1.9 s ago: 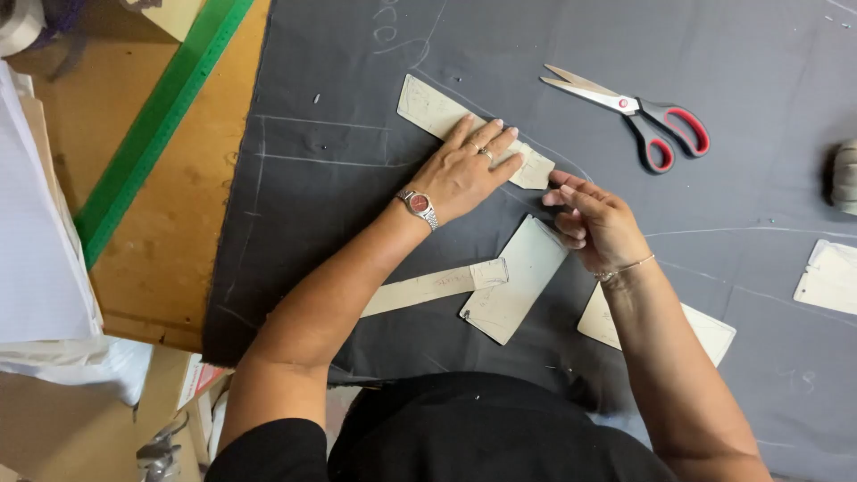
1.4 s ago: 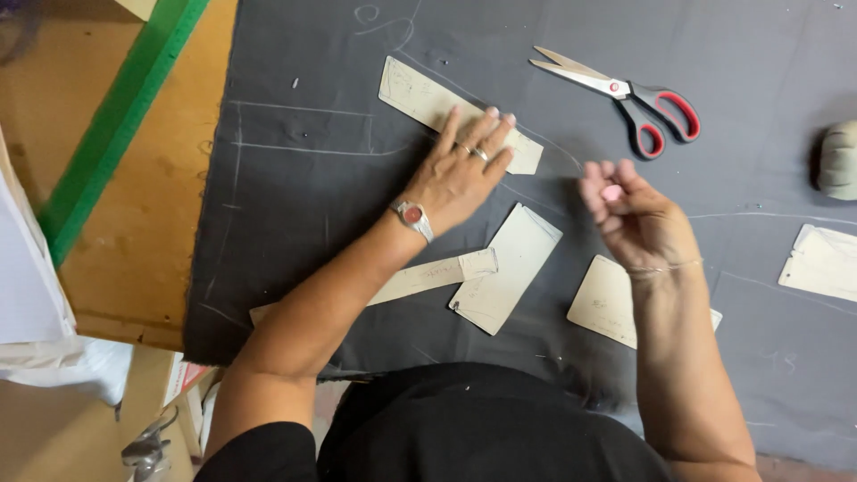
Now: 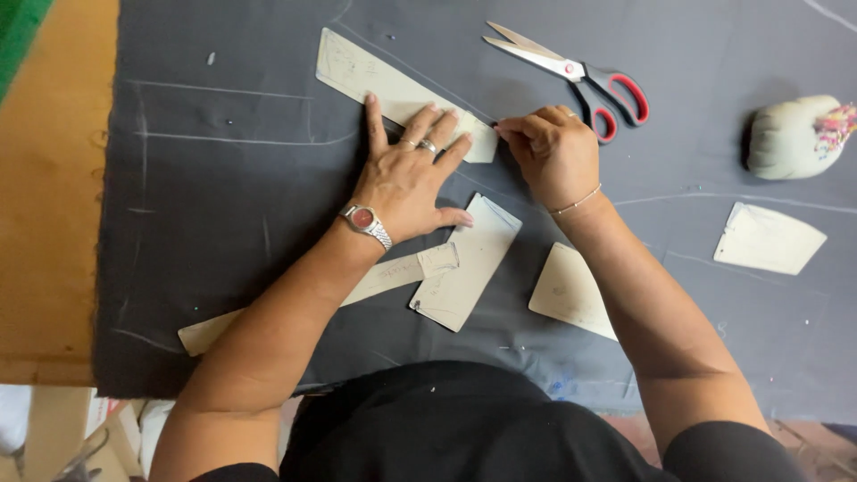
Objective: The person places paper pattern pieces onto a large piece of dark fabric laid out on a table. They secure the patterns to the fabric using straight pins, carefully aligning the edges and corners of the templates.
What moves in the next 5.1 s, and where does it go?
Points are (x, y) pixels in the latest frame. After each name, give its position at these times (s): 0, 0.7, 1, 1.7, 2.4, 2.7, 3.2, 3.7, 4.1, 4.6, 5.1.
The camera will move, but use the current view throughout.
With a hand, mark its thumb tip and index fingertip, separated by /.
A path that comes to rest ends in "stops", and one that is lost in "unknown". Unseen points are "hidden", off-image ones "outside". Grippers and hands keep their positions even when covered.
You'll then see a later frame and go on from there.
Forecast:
pink tailor's chalk: (497, 127) hidden hidden hidden (501, 147) (496, 151) (487, 157) (499, 165) (436, 156) hidden hidden
left hand: (475, 219)/(467, 139) (472, 229)/(463, 142) (465, 225)/(457, 140) (464, 226)/(462, 135) (455, 209)/(471, 147) (454, 212)/(473, 145) (433, 158)/(456, 150) (423, 131)/(444, 147) (397, 75)/(417, 90) (399, 77)/(414, 70) (381, 92)/(413, 81)
right hand: (508, 133)/(505, 132) (343, 14)/(344, 38) (326, 16)/(306, 24) (314, 5)/(302, 13) (502, 146)/(509, 151) (499, 151)/(501, 156) (499, 161)/(489, 158) (511, 161)/(505, 161) (446, 159)/(445, 162) (363, 110)/(365, 135) (470, 169)/(455, 164)

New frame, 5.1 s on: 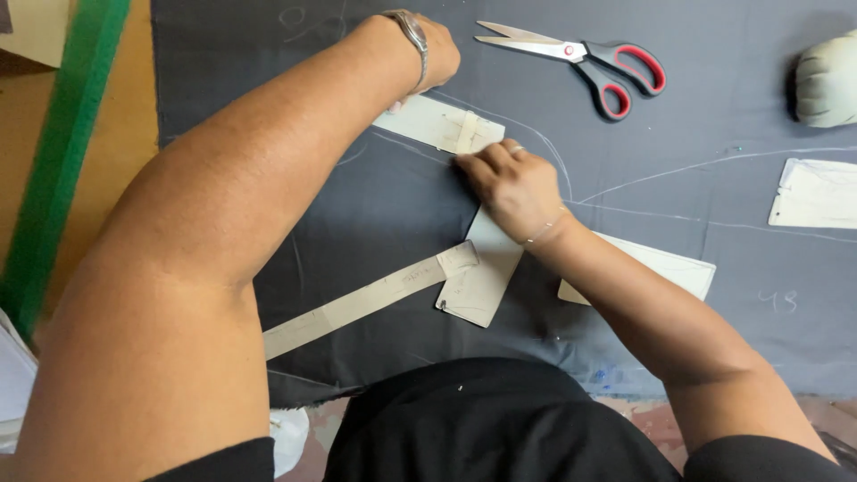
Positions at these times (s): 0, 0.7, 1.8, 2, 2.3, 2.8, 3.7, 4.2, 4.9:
long tapered pattern piece with tape: (422, 118) (413, 82) (594, 348) (685, 366) (810, 349) (745, 332) (625, 256) stops
curved notched pattern piece: (823, 194) (823, 194) (823, 194) (823, 194) (823, 194) (823, 194) (823, 194) (822, 183) outside
pink tailor's chalk: hidden (552, 359) hidden hidden hidden hidden outside outside outside
left hand: (382, 102)/(413, 85) (389, 92)/(391, 68) (466, 342)/(454, 308) (527, 329)/(517, 303) (611, 329)/(603, 304) (708, 334)/(685, 288) (746, 202)/(730, 181) (755, 184)/(740, 157) (818, 189)/(809, 176)
right hand: (474, 163)/(458, 160) (556, 358)/(545, 344) (651, 363)/(641, 362) (749, 371)/(734, 381) outside (809, 357)/(783, 364) outside outside outside

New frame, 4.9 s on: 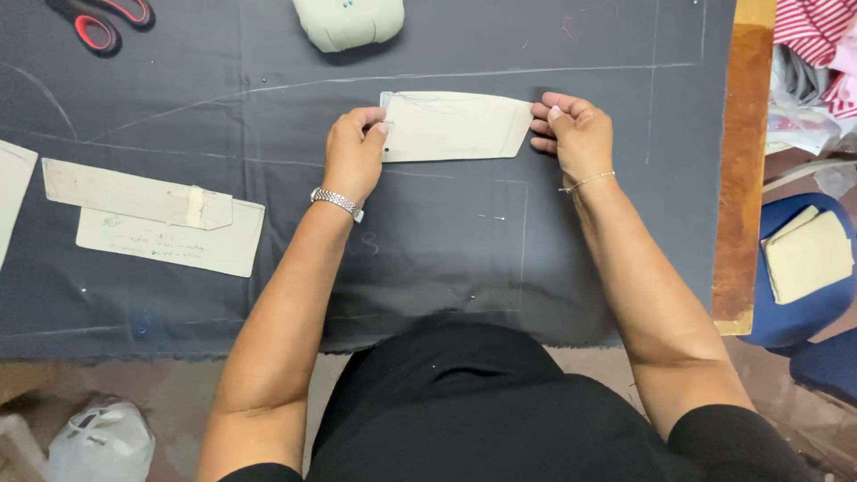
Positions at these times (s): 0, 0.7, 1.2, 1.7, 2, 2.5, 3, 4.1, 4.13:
pink tailor's chalk: (554, 114) (576, 97) (539, 95) (541, 98) (542, 100) hidden hidden (377, 85) (378, 92)
left hand: (384, 128)/(385, 116) (390, 120)/(381, 103) (512, 207)/(490, 138) (509, 211)/(491, 143) (507, 213)/(491, 142) (511, 215)/(490, 143) (509, 219)/(496, 136) (504, 223)/(487, 140) (504, 223)/(486, 140)
right hand: (556, 110)/(548, 99) (578, 94)/(582, 89) (544, 93)/(541, 92) (515, 104)/(515, 99) (548, 101)/(544, 100) (505, 86)/(492, 86) (396, 77)/(389, 79) (399, 72)/(377, 83) (394, 80)/(378, 86)

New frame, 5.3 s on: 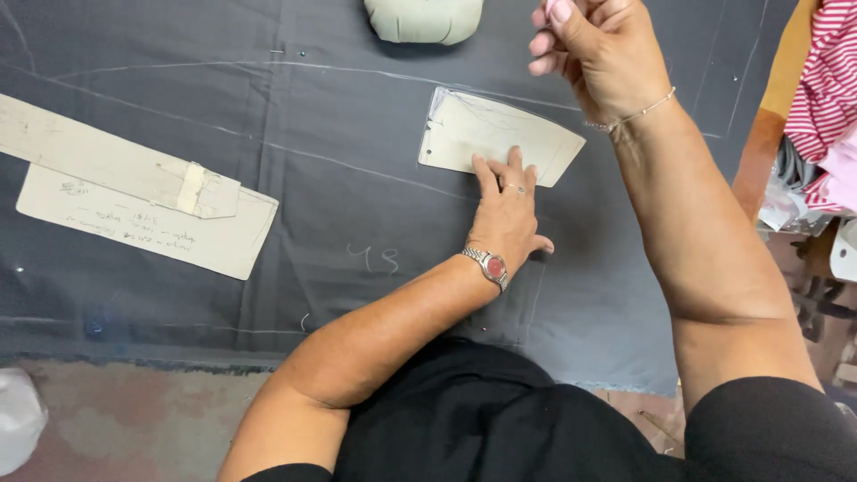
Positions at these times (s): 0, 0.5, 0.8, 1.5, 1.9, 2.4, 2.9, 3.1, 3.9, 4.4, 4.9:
pink tailor's chalk: (557, 9) (470, 96) (450, 93) (552, 90) (434, 119) (475, 93) (513, 129) (527, 142) (575, 187) (564, 184) (607, 136)
left hand: (552, 244)/(535, 167) (552, 245)/(534, 167) (552, 246)/(534, 166) (549, 256)/(533, 167) (549, 255)/(524, 184) (542, 234)/(526, 169) (493, 151)/(512, 170) (554, 135)/(519, 165) (505, 185)/(515, 164) (525, 237)/(539, 174) (514, 223)/(533, 176)
right hand: (550, 1)/(546, 15) (466, 98)/(470, 92) (455, 89)/(458, 84) (548, 89)/(549, 81) (444, 120)/(438, 121) (473, 93)/(478, 90) (463, 180)/(461, 182) (449, 168)/(440, 163) (590, 186)/(579, 188) (574, 190)/(566, 187) (615, 140)/(614, 134)

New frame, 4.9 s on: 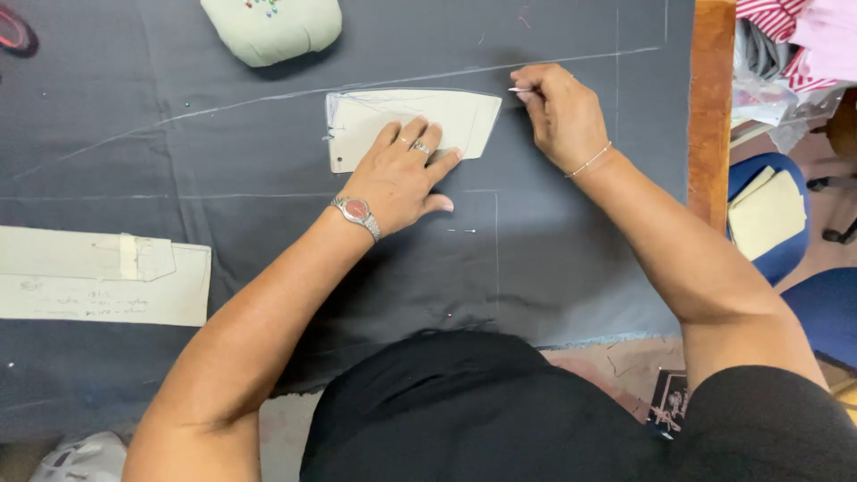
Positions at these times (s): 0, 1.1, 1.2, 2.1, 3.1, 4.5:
curved notched pattern piece: (411, 127) (420, 129) (420, 132) (422, 144) stops
pink tailor's chalk: (517, 90) hidden hidden (376, 206) (479, 176) (490, 154)
left hand: (450, 206)/(454, 153) (373, 158)/(363, 96) (375, 162)/(363, 99) (372, 141)/(427, 143) (367, 164)/(427, 140) (387, 225)/(387, 215)
right hand: (528, 91)/(523, 86) (484, 130)/(494, 100) (483, 132)/(494, 103) (401, 203)/(381, 206) (493, 169)/(482, 178) (494, 154)/(494, 152)

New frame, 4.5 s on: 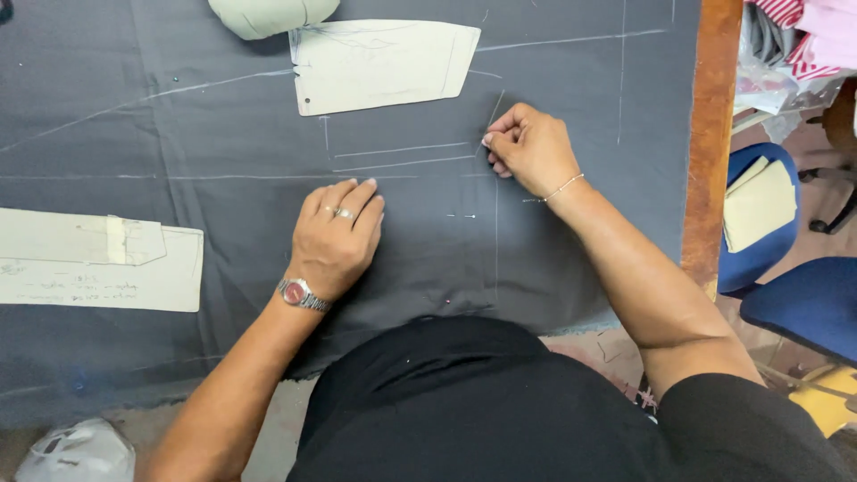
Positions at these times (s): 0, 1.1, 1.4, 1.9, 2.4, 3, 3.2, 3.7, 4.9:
long tapered pattern piece with tape: (56, 237) (56, 237) (56, 237) (56, 237) (56, 237) (56, 237) (56, 237) (30, 201) outside
curved notched pattern piece: (383, 64) (383, 64) (389, 59) (381, 152) (350, 319) (262, 424) outside outside outside
pink tailor's chalk: (486, 139) (369, 106) outside (429, 130) (475, 246) (411, 319) (276, 327) hidden outside
left hand: (381, 210)/(381, 199) (346, 238)/(335, 217) (340, 222)/(335, 208) (318, 233)/(283, 192) (302, 297)/(299, 286) (221, 416)/(218, 390) outside/(126, 478) outside outside
right hand: (490, 140)/(490, 137) (373, 103)/(365, 97) (433, 76)/outside (431, 157)/(432, 142) (478, 255)/(484, 237) (403, 310)/(395, 318) (269, 332)/(261, 317) (111, 227)/(134, 206) outside

